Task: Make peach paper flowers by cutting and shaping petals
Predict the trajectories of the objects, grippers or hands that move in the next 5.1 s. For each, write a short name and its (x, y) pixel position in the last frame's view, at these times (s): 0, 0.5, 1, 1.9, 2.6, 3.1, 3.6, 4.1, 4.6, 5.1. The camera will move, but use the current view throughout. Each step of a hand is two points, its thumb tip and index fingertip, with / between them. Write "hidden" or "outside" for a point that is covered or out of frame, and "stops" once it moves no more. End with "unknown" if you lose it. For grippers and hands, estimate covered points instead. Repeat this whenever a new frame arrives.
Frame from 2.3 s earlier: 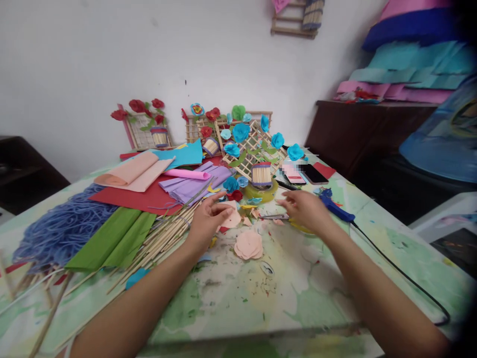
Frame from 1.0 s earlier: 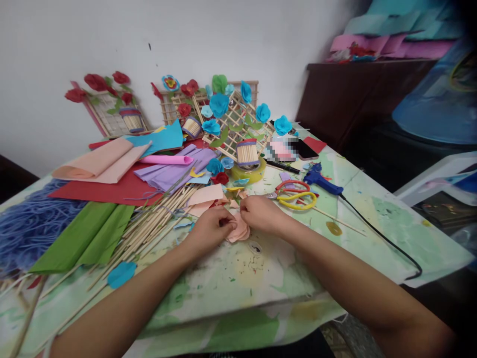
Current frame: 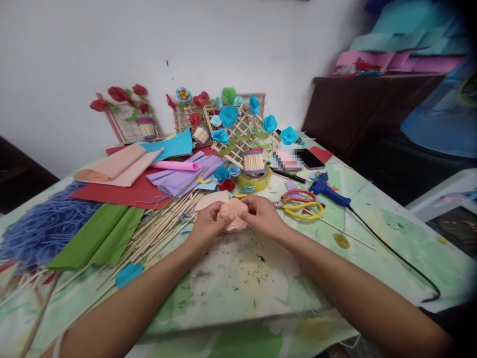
small peach petal cutout: (233, 210) (234, 211) (235, 212) (218, 199) (236, 211) (227, 208) (230, 207) (233, 208) (237, 207) (173, 179)
large peach petal cutout: (236, 219) (235, 219) (234, 220) (220, 205) (236, 219) (233, 214) (234, 220) (235, 220) (231, 216) (231, 216)
left hand: (236, 215)/(232, 213) (232, 210)/(233, 214) (230, 208)/(232, 214) (220, 203)/(220, 198) (235, 210)/(236, 216) (230, 205)/(225, 216) (233, 207)/(231, 215) (235, 210)/(233, 214) (232, 210)/(231, 203) (171, 176)/(173, 180)
right hand: (243, 214)/(238, 212) (244, 215)/(236, 210) (243, 215)/(235, 208) (247, 195)/(244, 203) (243, 209)/(242, 213) (245, 201)/(243, 205) (235, 213)/(234, 213) (240, 209)/(243, 208) (239, 201)/(248, 202) (227, 208)/(221, 202)

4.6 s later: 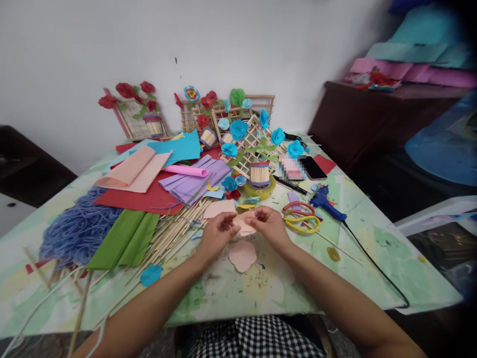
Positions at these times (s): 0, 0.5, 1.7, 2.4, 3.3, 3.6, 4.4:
small peach petal cutout: (244, 223) (186, 191) (177, 196) stops
peach paper piece: (219, 208) (218, 209) (273, 249) (268, 251) (272, 251) (265, 250) (269, 250)
left hand: (240, 226)/(238, 217) (185, 189)/(185, 191) (250, 264)/(253, 261) (262, 250)/(257, 256) (262, 262)/(268, 254) (254, 266)/(263, 255) (265, 260)/(263, 261)
right hand: (246, 219)/(254, 218) (234, 218)/(228, 213) (297, 251)/(288, 250) (280, 250)/(283, 258) (275, 257)/(273, 234) (274, 283)/(268, 247) (282, 263)/(276, 249)

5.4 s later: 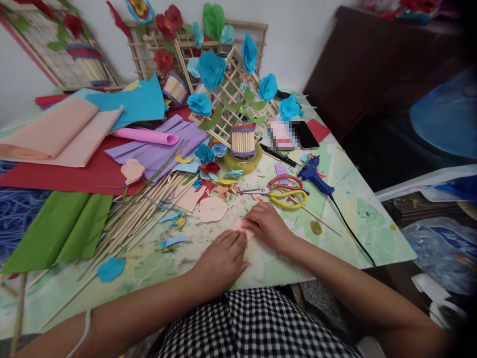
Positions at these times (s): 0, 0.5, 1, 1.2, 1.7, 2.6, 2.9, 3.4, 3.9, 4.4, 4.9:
left hand: (249, 263)/(247, 242) (249, 263)/(250, 239) (248, 262)/(249, 242) (248, 263)/(249, 242) (248, 240)/(247, 240) (234, 249)/(239, 238) (234, 250)/(236, 236) (232, 249)/(237, 236) (233, 249)/(237, 236) (234, 249)/(238, 237) (235, 243)/(236, 242)
right hand: (243, 224)/(246, 224) (244, 222)/(250, 213) (249, 229)/(255, 218) (250, 230)/(255, 219) (258, 237)/(252, 232) (243, 225)/(246, 227) (244, 223)/(246, 227) (243, 223)/(246, 227) (244, 223)/(247, 226) (243, 224)/(241, 210) (243, 224)/(245, 222)

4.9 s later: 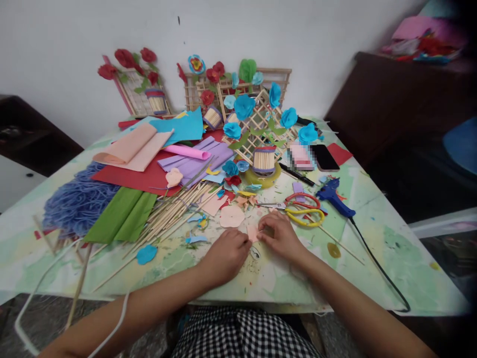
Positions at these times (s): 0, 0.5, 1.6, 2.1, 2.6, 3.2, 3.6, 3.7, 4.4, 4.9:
peach paper piece: (253, 233) (258, 222) (256, 235) (254, 233) (256, 232) (255, 234) (255, 227) (255, 229) (251, 202) (236, 195)
left hand: (249, 250)/(249, 250) (254, 233)/(251, 228) (246, 254)/(252, 243) (246, 254)/(251, 243) (244, 256)/(252, 244) (250, 255)/(254, 244) (244, 240)/(249, 238) (245, 235)/(251, 236) (250, 208)/(246, 210) (235, 202)/(232, 202)
right hand: (258, 234)/(260, 233) (263, 227)/(267, 230) (256, 234)/(258, 237) (252, 232)/(258, 234) (257, 222)/(262, 224) (256, 235)/(257, 233) (257, 232)/(258, 230) (256, 240)/(255, 228) (302, 213)/(299, 201) (304, 215)/(298, 204)

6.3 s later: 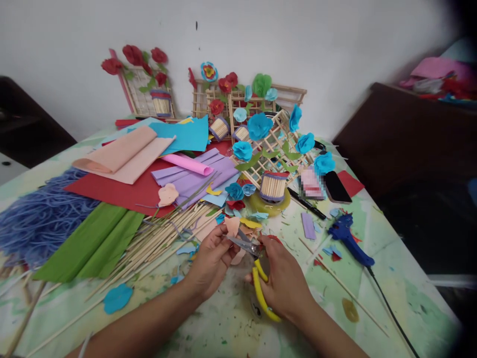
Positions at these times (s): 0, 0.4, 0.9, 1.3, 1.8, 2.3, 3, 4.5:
peach paper piece: (233, 229) (236, 230) (235, 231) (234, 233) (228, 235) (231, 229) (233, 226) (223, 235)
yellow and red scissors: (258, 265) (259, 265) (261, 266) (264, 267) (270, 258) (261, 265) (261, 268) (260, 271)
left hand: (236, 235)/(232, 229) (238, 237)/(237, 234) (238, 235)/(237, 237) (237, 238)/(234, 240) (233, 237)/(230, 240) (235, 232)/(232, 229) (240, 237)/(235, 231) (226, 244)/(223, 240)
right hand: (255, 272)/(256, 237) (253, 274)/(254, 241) (253, 274)/(253, 248) (256, 274)/(255, 256) (263, 263)/(263, 245) (256, 270)/(259, 240) (252, 275)/(255, 243) (251, 281)/(254, 254)

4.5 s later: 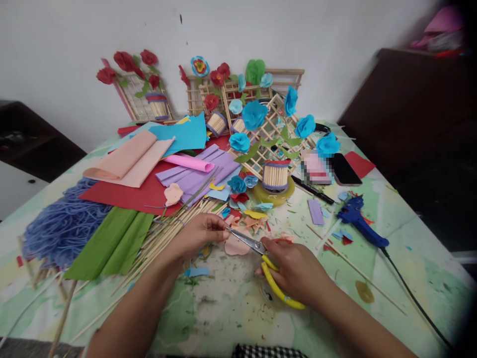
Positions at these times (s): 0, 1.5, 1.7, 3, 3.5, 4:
peach paper piece: (227, 228) (249, 236) (249, 239) (246, 248) (247, 241) (247, 242)
yellow and red scissors: (267, 259) (328, 255) stops
left hand: (231, 236)/(228, 232) (251, 246)/(248, 228) (251, 248)/(247, 230) (250, 239)/(242, 232) (252, 241)/(248, 226) (253, 243)/(250, 241)
right hand: (259, 269)/(261, 243) (256, 229)/(264, 241) (249, 239)/(252, 245) (253, 244)/(249, 250) (252, 244)/(262, 259) (248, 246)/(259, 257)

